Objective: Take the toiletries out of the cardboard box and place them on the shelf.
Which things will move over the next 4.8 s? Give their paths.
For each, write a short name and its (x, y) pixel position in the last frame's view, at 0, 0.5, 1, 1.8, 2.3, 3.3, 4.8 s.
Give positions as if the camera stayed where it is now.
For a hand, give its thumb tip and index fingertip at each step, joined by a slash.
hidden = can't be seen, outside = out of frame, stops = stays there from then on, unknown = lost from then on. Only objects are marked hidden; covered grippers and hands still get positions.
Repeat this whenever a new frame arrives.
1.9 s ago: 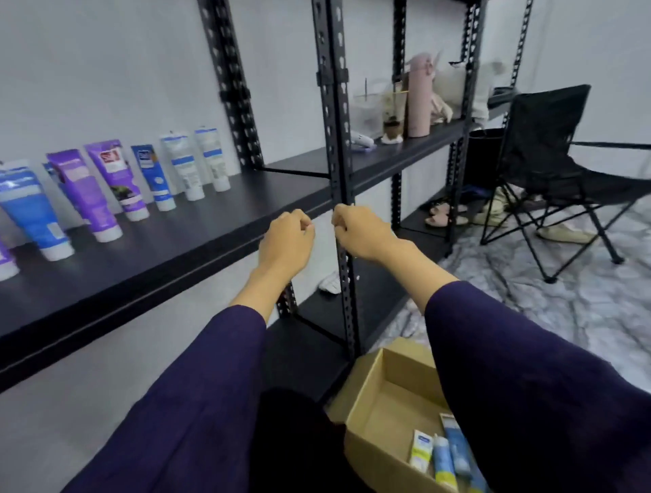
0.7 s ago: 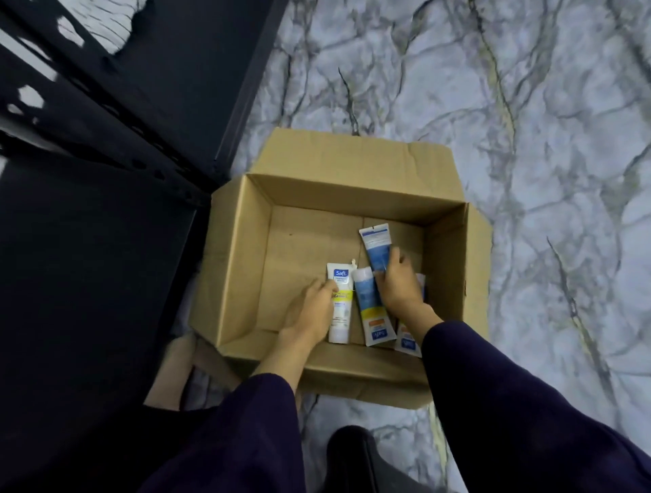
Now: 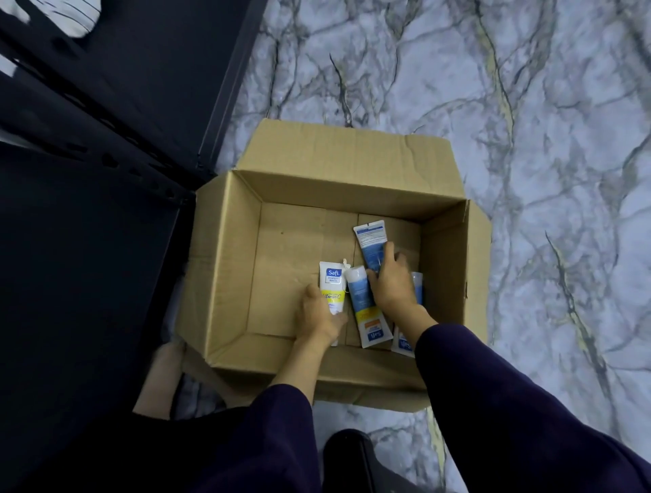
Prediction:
white and yellow Vitamin C tube: (333, 299) (313, 294) (244, 259) hidden hidden hidden hidden
light blue and yellow Safi tube: (374, 252) (368, 273) (333, 243) hidden hidden hidden hidden
left hand: (343, 312)/(321, 294) (325, 315)/(299, 295) (259, 225)/(252, 236) unknown
right hand: (371, 268)/(382, 243) (360, 294)/(379, 271) (314, 234)/(334, 231) unknown

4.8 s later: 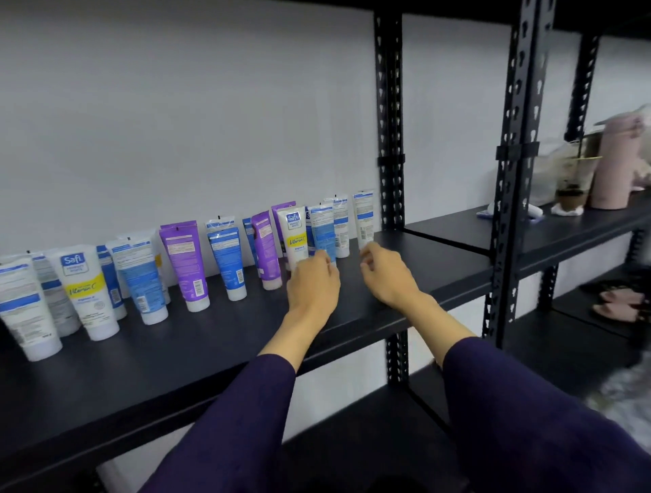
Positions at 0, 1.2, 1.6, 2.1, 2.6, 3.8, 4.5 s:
light blue and yellow Safi tube: outside outside outside outside outside (353, 238) (355, 235)
light blue and yellow Safi tube: outside outside outside outside outside (410, 243) (387, 230)
left hand: (331, 259)/(328, 257) outside outside outside outside (360, 245)/(347, 230) (363, 250)/(350, 244)
right hand: (364, 263)/(361, 256) outside outside outside outside (399, 246)/(407, 234) (384, 255)/(392, 243)

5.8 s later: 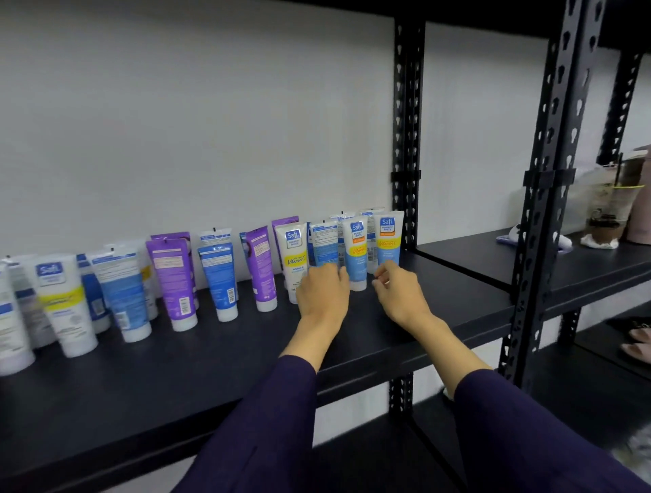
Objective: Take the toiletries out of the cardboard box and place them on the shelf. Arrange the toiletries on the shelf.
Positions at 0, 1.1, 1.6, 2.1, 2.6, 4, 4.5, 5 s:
white tube with blue stripe: (8, 323) outside outside outside outside stops
white and yellow Safi tube: (31, 305) (31, 305) (31, 305) (31, 305) (31, 305) (14, 295) (12, 296) (13, 284)
left hand: (343, 263)/(336, 274) outside (13, 291)/outside outside (10, 242)/(22, 237) outside/(22, 246) (2, 256)/(28, 251) (39, 227)/(50, 225)
right hand: (375, 280)/(376, 277) (62, 269)/(52, 258) (77, 282)/(52, 256) (59, 262)/(46, 244) (70, 247)/(60, 244) (80, 251)/(75, 257) (74, 248)/(68, 256) (100, 229)/(92, 228)

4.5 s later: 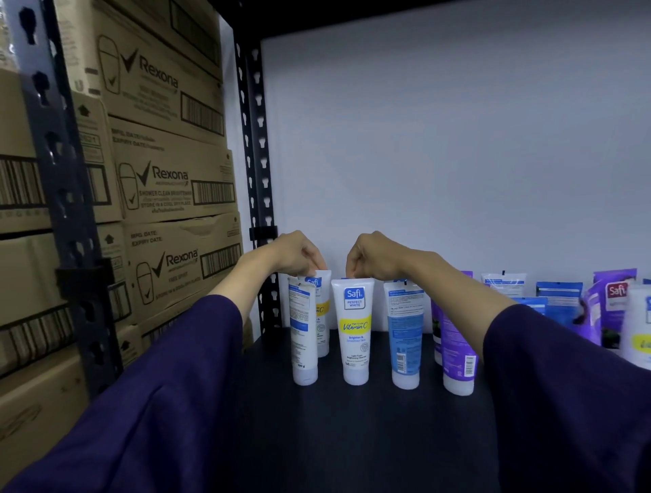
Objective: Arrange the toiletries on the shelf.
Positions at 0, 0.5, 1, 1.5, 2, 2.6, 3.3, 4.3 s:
dark blue Safi tube: (558, 303) (558, 303) (558, 303) (558, 303) (558, 303) (567, 324) (572, 322) (569, 326)
left hand: (309, 272)/(324, 270) (340, 250)/(346, 249) (404, 270)/(412, 260) (395, 273)/(407, 271) (472, 249)/(478, 247) (512, 272)/(524, 266) (534, 256)/(523, 260) (503, 271)/(536, 259)
right hand: (356, 273)/(351, 280) (384, 257)/(376, 255) (451, 270)/(447, 266) (450, 273)/(451, 270) (518, 253)/(508, 247) (555, 279)/(546, 272) (571, 269)/(543, 269) (561, 283)/(560, 284)

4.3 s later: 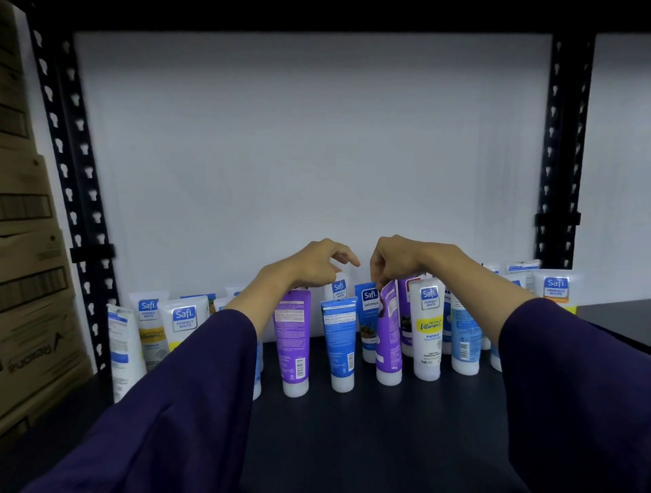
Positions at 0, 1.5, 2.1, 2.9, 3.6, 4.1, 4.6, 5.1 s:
dark blue Safi tube: (368, 320) (381, 301) stops
white and yellow Safi tube: (525, 274) (525, 274) (525, 274) (525, 274) (547, 300) (543, 302) (537, 301) (531, 305)
left hand: (333, 276)/(358, 264) (411, 261)/(412, 255) (413, 273)/(419, 268) (464, 251)/(467, 246) (480, 266)/(495, 267) (507, 262)/(483, 259) (480, 271)/(486, 262) (479, 266)/(486, 258)
right hand: (375, 283)/(374, 283) (442, 260)/(438, 256) (448, 275)/(438, 275) (498, 253)/(488, 248) (521, 262)/(523, 258) (543, 272)/(522, 271) (526, 268)/(520, 268) (517, 265)/(511, 263)

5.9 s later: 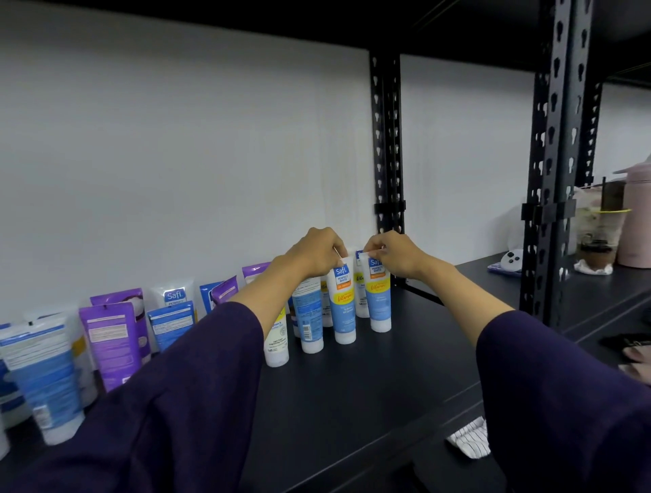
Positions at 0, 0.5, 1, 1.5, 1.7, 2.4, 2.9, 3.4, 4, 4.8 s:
white and yellow Vitamin C tube: (276, 325) (276, 325) (273, 319) (268, 320) (261, 321) (270, 319) (268, 320) (262, 331) stops
bright blue tube with white cap: (172, 325) (172, 325) (172, 325) (172, 325) (172, 325) (172, 325) (172, 325) (172, 325) (179, 351) (183, 346)
purple Safi tube: (225, 293) (225, 293) (225, 293) (225, 293) (225, 293) (225, 293) (225, 293) (181, 357) (155, 368) (162, 371)
left hand: (341, 263)/(343, 254) (284, 257)/(286, 256) (255, 275)/(275, 275) (274, 271)/(273, 272) (266, 273)/(266, 269) (273, 272)/(276, 268) (268, 266)/(270, 266) (173, 293)/(184, 284) (168, 305)/(187, 295) (166, 311)/(181, 300)
right hand: (371, 251)/(365, 256) (321, 248)/(310, 246) (302, 266)/(294, 269) (306, 269)/(301, 262) (309, 267)/(295, 272) (303, 270)/(300, 269) (300, 258)/(293, 259) (218, 286)/(215, 279) (198, 297)/(209, 293) (219, 294)/(210, 278)

